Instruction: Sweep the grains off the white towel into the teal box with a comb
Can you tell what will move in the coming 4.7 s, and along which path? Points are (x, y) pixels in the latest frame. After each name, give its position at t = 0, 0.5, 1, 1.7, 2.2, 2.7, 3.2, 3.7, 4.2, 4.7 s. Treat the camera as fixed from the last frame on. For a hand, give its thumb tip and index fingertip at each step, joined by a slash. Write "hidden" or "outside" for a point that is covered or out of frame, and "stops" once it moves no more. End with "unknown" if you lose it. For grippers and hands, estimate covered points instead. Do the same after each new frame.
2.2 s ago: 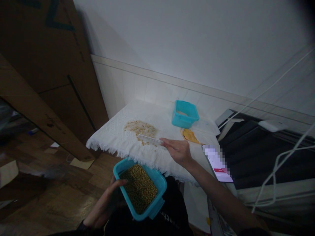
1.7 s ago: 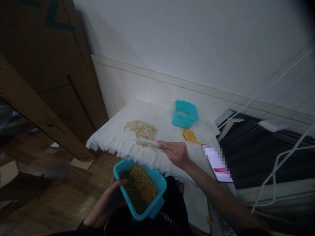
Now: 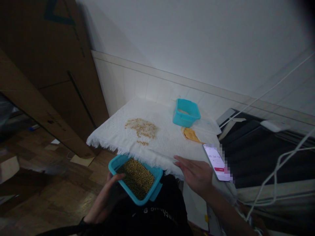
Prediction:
teal plastic box of beans: (136, 178) (135, 178) (134, 177) (132, 176) (130, 175) (129, 174) (128, 174) (132, 175) stops
white plastic comb: (165, 158) (161, 151) (159, 151) (157, 146) (154, 152) (149, 144) (155, 144) (161, 139) (159, 143) (157, 143)
left hand: (125, 172)/(124, 165) (123, 172)/(122, 165) (122, 171)/(121, 165) (122, 171)/(119, 166) (121, 170)/(118, 166) (120, 171)/(117, 166) (119, 170)/(116, 165) (122, 171)/(120, 167) stops
right hand: (178, 162)/(171, 158) (174, 155)/(167, 150) (173, 154)/(167, 151) (170, 149)/(163, 145) (168, 155)/(162, 151) (161, 148)/(155, 144) (168, 149)/(161, 144) (172, 144)/(166, 140) (172, 147)/(165, 143) (169, 146)/(163, 144)

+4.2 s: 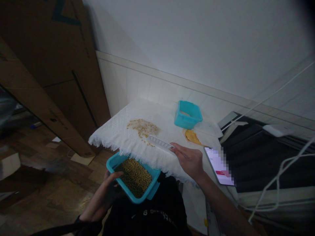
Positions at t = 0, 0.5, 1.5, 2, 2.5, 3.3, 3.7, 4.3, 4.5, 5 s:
white plastic comb: (161, 144) (159, 144) (153, 145) (153, 146) (161, 136) (164, 137) (162, 139) (158, 142) (156, 143) (168, 152)
right hand: (174, 148)/(167, 144) (171, 148)/(165, 145) (165, 150)/(159, 147) (165, 149)/(160, 146) (173, 137)/(170, 133) (176, 139)/(172, 136) (174, 141)/(170, 138) (170, 143)/(166, 140) (169, 142)/(164, 140) (184, 153)/(178, 152)

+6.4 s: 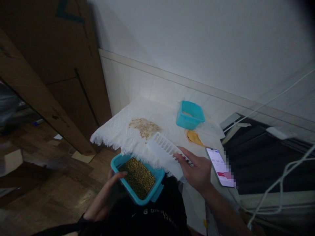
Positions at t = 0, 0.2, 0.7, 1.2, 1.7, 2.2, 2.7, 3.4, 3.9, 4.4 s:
white plastic comb: (165, 149) (165, 148) (170, 144) (163, 144) (159, 144) (155, 145) (155, 146) (151, 146) (166, 145) (167, 151)
right hand: (177, 152)/(174, 149) (177, 150)/(174, 147) (181, 145)/(178, 142) (173, 145)/(169, 142) (170, 146)/(166, 142) (167, 147)/(163, 144) (166, 150)/(162, 146) (162, 151)/(156, 146) (179, 149)/(174, 146) (182, 154)/(176, 150)

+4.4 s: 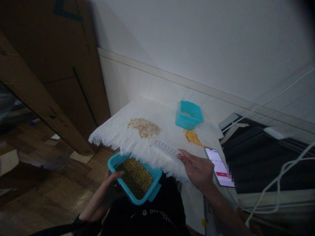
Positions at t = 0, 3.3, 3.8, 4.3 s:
white plastic comb: (167, 151) (149, 134) (157, 141) (158, 143)
right hand: (182, 155)/(176, 150) (163, 140)/(157, 138) (169, 146)/(164, 146) (169, 147)/(164, 147)

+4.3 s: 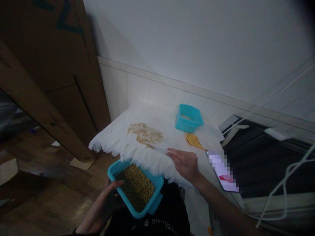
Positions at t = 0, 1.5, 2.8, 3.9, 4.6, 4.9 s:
white plastic comb: (158, 149) (165, 158) (163, 156) (157, 150) (151, 150) (152, 148)
right hand: (170, 153)/(165, 152) (181, 161)/(175, 161) (176, 160)/(173, 160) (169, 154)/(164, 154) (164, 154)/(158, 153) (164, 153)/(158, 152)

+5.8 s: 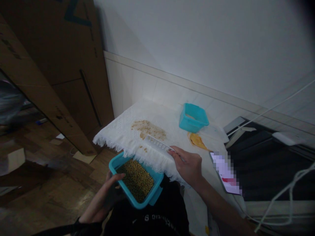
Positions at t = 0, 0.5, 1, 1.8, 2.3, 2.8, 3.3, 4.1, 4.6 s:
teal plastic box of beans: (136, 180) (136, 179) (134, 178) (129, 176) (129, 176) (128, 175) (124, 173) stops
white plastic comb: (158, 145) (154, 160) (154, 133) (145, 132) (146, 133) (145, 135) (141, 135) (148, 133) (144, 133)
left hand: (126, 173)/(124, 167) (126, 173)/(124, 165) (125, 174)/(122, 166) (119, 171)/(116, 168) (119, 170)/(117, 166) (118, 170)/(116, 165) (115, 168)/(112, 164) stops
right hand: (172, 149)/(167, 149) (169, 163)/(163, 161) (162, 134)/(158, 133) (153, 134)/(150, 132) (154, 136)/(151, 135) (153, 136)/(149, 137) (148, 140)/(145, 137) (156, 134)/(153, 133) (151, 134)/(147, 132)

